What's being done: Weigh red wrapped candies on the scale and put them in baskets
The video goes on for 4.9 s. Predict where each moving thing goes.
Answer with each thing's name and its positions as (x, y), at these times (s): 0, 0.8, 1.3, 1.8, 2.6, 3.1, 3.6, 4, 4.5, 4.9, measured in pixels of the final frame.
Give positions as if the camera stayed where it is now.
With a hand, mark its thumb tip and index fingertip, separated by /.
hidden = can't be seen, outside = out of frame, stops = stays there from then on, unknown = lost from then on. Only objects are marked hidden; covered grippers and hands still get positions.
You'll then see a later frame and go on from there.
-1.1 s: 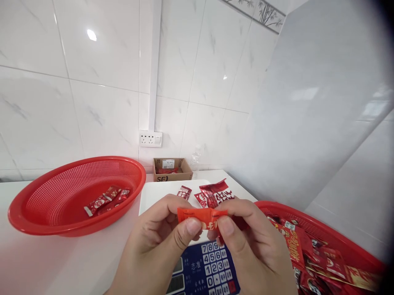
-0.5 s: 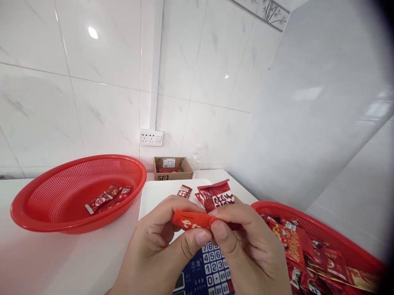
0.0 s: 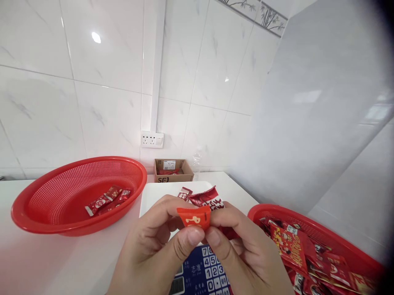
orange-red candy packet with gold lettering: (195, 218) (215, 223) (213, 225) (210, 222) (194, 216) (186, 227) (190, 223) stops
shiny red candy packet with white double-happiness panel: (207, 200) (220, 197) (214, 198) (216, 199) (233, 193) (241, 196) (242, 196) (243, 195) (177, 184) (162, 182)
left hand: (201, 221)/(208, 220) (208, 225)/(199, 244) (198, 214)/(192, 245) (212, 226)/(218, 244) (192, 208)/(183, 228) (180, 214)/(177, 231) (183, 211)/(180, 218) (187, 203)/(188, 209) (177, 179)/(189, 181) (156, 173)/(174, 175)
right hand: (203, 222)/(197, 232) (219, 212)/(209, 231) (217, 215)/(213, 242) (219, 217)/(206, 234) (230, 203)/(222, 199) (235, 201)/(242, 178) (235, 198)/(242, 176) (239, 200)/(245, 178) (205, 196)/(203, 175) (188, 219)/(185, 194)

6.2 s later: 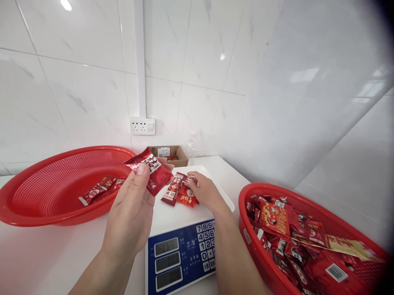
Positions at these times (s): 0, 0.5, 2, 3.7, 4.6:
shiny red candy packet with white double-happiness panel: (150, 169) (150, 169) (151, 171) (152, 171) (195, 186)
left hand: (144, 159)/(165, 163) (143, 159)/(165, 160) (149, 162)/(167, 162) (151, 162)/(167, 163) (189, 184)/(191, 199)
right hand: (191, 179)/(186, 176) (193, 192)/(187, 192) (196, 184)/(188, 179) (183, 180)/(180, 170) (208, 167)/(207, 186)

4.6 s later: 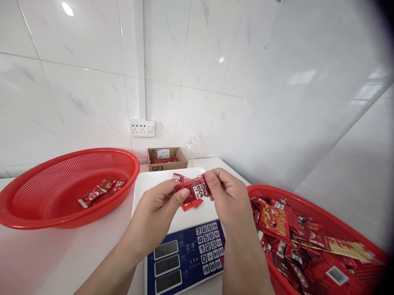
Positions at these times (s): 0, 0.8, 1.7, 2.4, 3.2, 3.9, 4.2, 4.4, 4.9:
shiny red candy packet with white double-happiness panel: (194, 188) (191, 183) (187, 189) (186, 190) (183, 184) (196, 188) (195, 194) (194, 193) (194, 198)
left hand: (188, 186)/(190, 201) (180, 178)/(183, 195) (180, 182)/(176, 170) (185, 190)/(189, 193) (185, 186)/(201, 183) (195, 194)/(202, 199) (186, 194)/(203, 209) (182, 195)/(197, 218) (175, 197)/(185, 232)
right hand: (206, 170)/(206, 188) (206, 170)/(213, 195) (220, 174)/(207, 171) (200, 184)/(195, 188) (193, 189)/(194, 209) (204, 180)/(201, 205) (213, 185)/(186, 209) (215, 187)/(186, 216) (216, 192)/(201, 235)

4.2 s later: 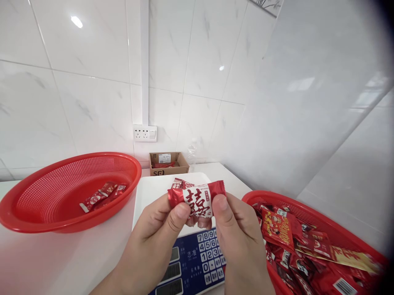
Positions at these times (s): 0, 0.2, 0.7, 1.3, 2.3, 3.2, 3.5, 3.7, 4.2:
shiny red candy packet with white double-happiness panel: (197, 199) (196, 198) (196, 203) (194, 202) (194, 215) (194, 195) (196, 186) (195, 191) hidden
left hand: (189, 199)/(206, 214) (185, 199)/(200, 223) (179, 202)/(188, 237) (179, 196)/(189, 233) (185, 201)/(184, 233) (171, 183)/(180, 185) (147, 178)/(163, 172) (148, 178)/(164, 172) (159, 179)/(171, 175)
right hand: (215, 190)/(188, 214) (216, 192)/(189, 220) (218, 197)/(204, 240) (212, 192)/(193, 234) (203, 197)/(204, 232) (213, 177)/(209, 198) (205, 177)/(204, 187) (203, 183)/(200, 185) (183, 189)/(182, 179)

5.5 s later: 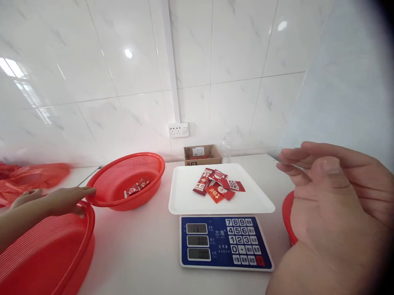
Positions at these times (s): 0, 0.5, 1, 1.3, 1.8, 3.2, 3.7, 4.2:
shiny red candy packet with white double-happiness panel: (234, 186) (234, 186) (234, 186) (234, 186) (234, 186) hidden (196, 164) (154, 183)
long dark red candy packet: (203, 181) (203, 181) (203, 181) (203, 181) (217, 184) (141, 189) stops
red plastic basket: (126, 181) (118, 180) (93, 177) stops
red plastic basket: (40, 254) (72, 230) (108, 203) (135, 184) (135, 184) (135, 184) (135, 184) (129, 186)
right hand: (310, 158)/(301, 148) (294, 157)/(288, 149) (290, 159)/(286, 151) (281, 159)/(271, 152) (277, 161)/(269, 154) (300, 159)/(290, 153) (312, 160)/(299, 154) (279, 162)/(269, 159)

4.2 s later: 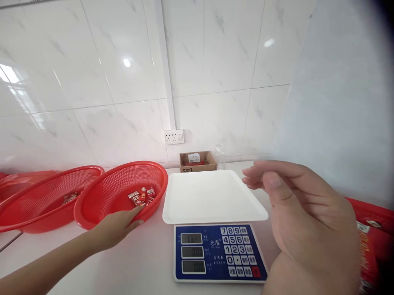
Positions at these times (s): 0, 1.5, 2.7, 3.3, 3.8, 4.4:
red plastic basket: (122, 195) (97, 197) stops
red candy packet with white circle and flowers: hidden hidden (104, 203) (92, 207) (71, 211) (176, 197)
left hand: (140, 214)/(145, 205) (207, 214)/(216, 197) (181, 191)/(184, 201) (176, 203)/(182, 217) (158, 194)/(163, 219) (162, 172)/(167, 167)
right hand: (264, 171)/(254, 168) (306, 272)/(309, 265) (182, 210)/(190, 209) (178, 197)/(208, 224) (173, 202)/(202, 238) (215, 188)/(213, 200)

